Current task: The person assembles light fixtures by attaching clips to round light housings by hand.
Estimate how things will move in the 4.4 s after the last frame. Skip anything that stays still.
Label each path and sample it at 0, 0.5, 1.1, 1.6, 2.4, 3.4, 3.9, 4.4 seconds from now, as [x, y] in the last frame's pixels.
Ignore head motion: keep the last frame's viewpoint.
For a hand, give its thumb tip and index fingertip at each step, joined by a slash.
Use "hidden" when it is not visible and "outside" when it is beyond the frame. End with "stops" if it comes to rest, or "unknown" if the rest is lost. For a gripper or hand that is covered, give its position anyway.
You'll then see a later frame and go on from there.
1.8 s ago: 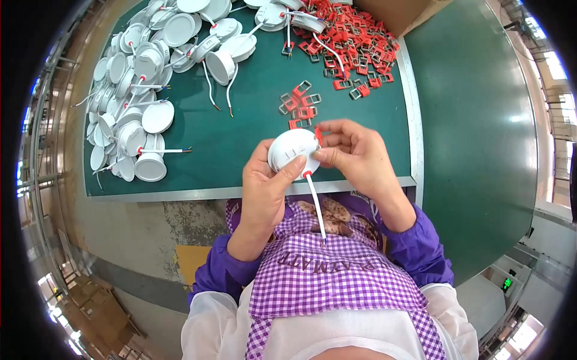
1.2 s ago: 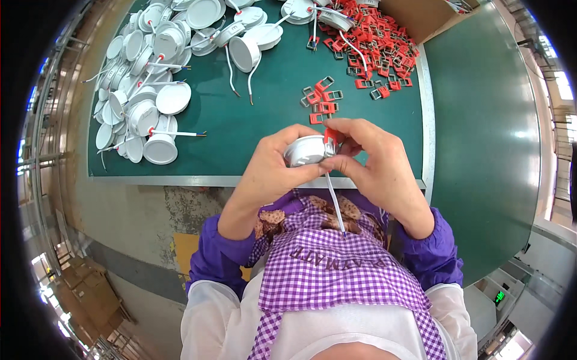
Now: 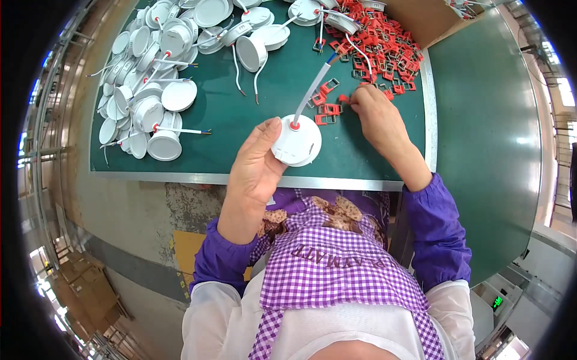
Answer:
round white light housing with cable: [296, 140] [322, 134] [321, 131] [322, 131] [331, 134] [334, 149] [344, 178] [388, 98]
red spring clip: [307, 141] [294, 139] [297, 145] [299, 146] [305, 148] [310, 162] [315, 184] [358, 94]
red spring clip: [346, 99] [360, 124] [369, 114] [345, 121] [354, 122] [356, 136] [373, 168] hidden
left hand: [275, 123]/[280, 117] [321, 134]/[315, 119] [328, 134]/[317, 123] [326, 139]/[316, 127] [336, 146]/[329, 128] [342, 159]/[335, 145] [341, 198]/[350, 168] [317, 138]/[312, 106]
right hand: [358, 104]/[359, 100] [370, 121]/[367, 111] [373, 125]/[374, 122] [355, 140]/[357, 128] [358, 141]/[359, 134] [357, 155]/[365, 143] [361, 198]/[367, 153] [416, 104]/[415, 86]

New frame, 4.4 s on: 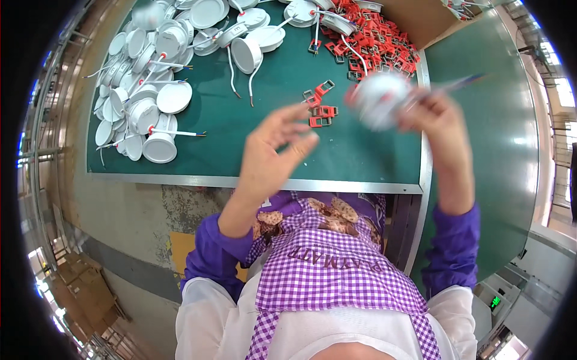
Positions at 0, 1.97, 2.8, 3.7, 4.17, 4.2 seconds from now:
round white light housing with cable: [245, 54] [309, 115] [330, 167] [294, 155] [304, 151] [308, 152]
red spring clip: [325, 87] [327, 100] [349, 151] [298, 184] hidden hidden
red spring clip: [312, 99] [312, 99] [312, 99] [310, 98] [328, 110] [326, 113]
left hand: [311, 140]/[305, 109] [315, 126]/[300, 105] [340, 179]/[337, 154] [295, 154]/[299, 134] [308, 162]/[308, 132] [309, 163]/[310, 131]
right hand: [411, 105]/[409, 87] [344, 123]/[337, 110] [348, 167]/[351, 144] [310, 106]/[313, 94] [327, 113]/[323, 111] [328, 117]/[324, 115]

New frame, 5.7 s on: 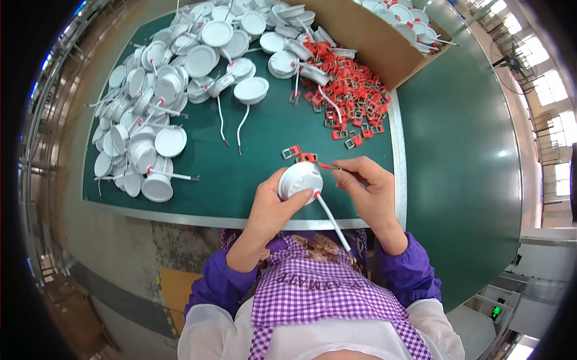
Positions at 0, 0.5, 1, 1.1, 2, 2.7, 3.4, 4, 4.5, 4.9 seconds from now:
round white light housing with cable: [300, 183] [305, 183] [310, 189] [315, 193] hidden hidden hidden hidden hidden hidden
round white light housing with cable: [251, 90] [251, 90] [251, 90] [251, 90] [251, 90] [246, 119] [273, 158] [278, 160] [279, 168] [293, 176]
left hand: [311, 190]/[307, 172] [314, 190]/[308, 172] [319, 201]/[315, 183] [324, 205]/[321, 188] [260, 110]/[251, 82] [243, 122]/[244, 109] [280, 166]/[269, 153] [288, 169]/[277, 153] [290, 175]/[281, 160] [302, 184]/[295, 168]
right hand: [337, 172]/[337, 164] [330, 186]/[325, 176] [330, 190]/[330, 165] [332, 197]/[331, 165] [428, 42]/[422, 35] [294, 157]/[291, 155] [305, 158]/[309, 151] [302, 164]/[303, 160] [303, 169]/[308, 156] [313, 178]/[316, 157]

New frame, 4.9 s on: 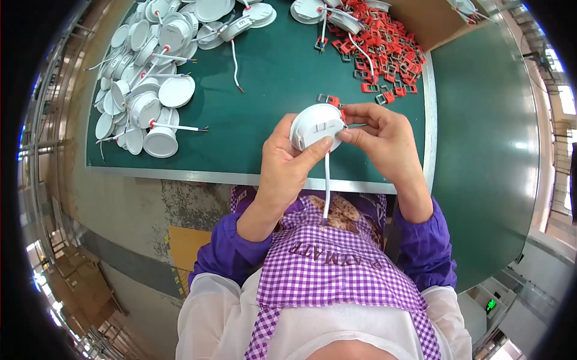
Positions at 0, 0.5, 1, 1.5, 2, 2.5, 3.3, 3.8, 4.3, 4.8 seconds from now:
round white light housing with cable: [317, 129] [306, 121] [283, 126] [307, 122] [316, 124] [321, 125] [350, 160] hidden hidden hidden
round white light housing with cable: [160, 143] [160, 143] [160, 143] [160, 143] [160, 143] [160, 143] [160, 143] [160, 143] [177, 133] [286, 116]
red spring clip: [343, 117] [322, 133] [301, 150] [300, 150] [299, 150] hidden hidden hidden hidden hidden
red spring clip: [328, 100] [325, 99] [323, 99] [343, 99] [337, 109] [339, 110] [369, 142] hidden hidden hidden
red spring clip: hidden [338, 106] [338, 106] [338, 106] [338, 106] [338, 106] [338, 106] [338, 106] [337, 111] [353, 101]
left hand: [328, 138]/[320, 119] [308, 143]/[300, 112] [270, 125]/[288, 113] [319, 140]/[306, 116] [326, 139]/[312, 121] [327, 142]/[314, 121] [351, 185]/[352, 160] [220, 124]/[199, 104] [197, 131]/[156, 127] [279, 132]/[265, 111]
right hand: [340, 133]/[344, 110] [322, 135]/[323, 133] [324, 100]/[328, 89] [354, 97]/[350, 89] [349, 125]/[347, 115] [349, 128]/[347, 119] [366, 168]/[369, 140] [469, 24]/[461, 15] [347, 113]/[353, 105] [363, 102]/[362, 98]

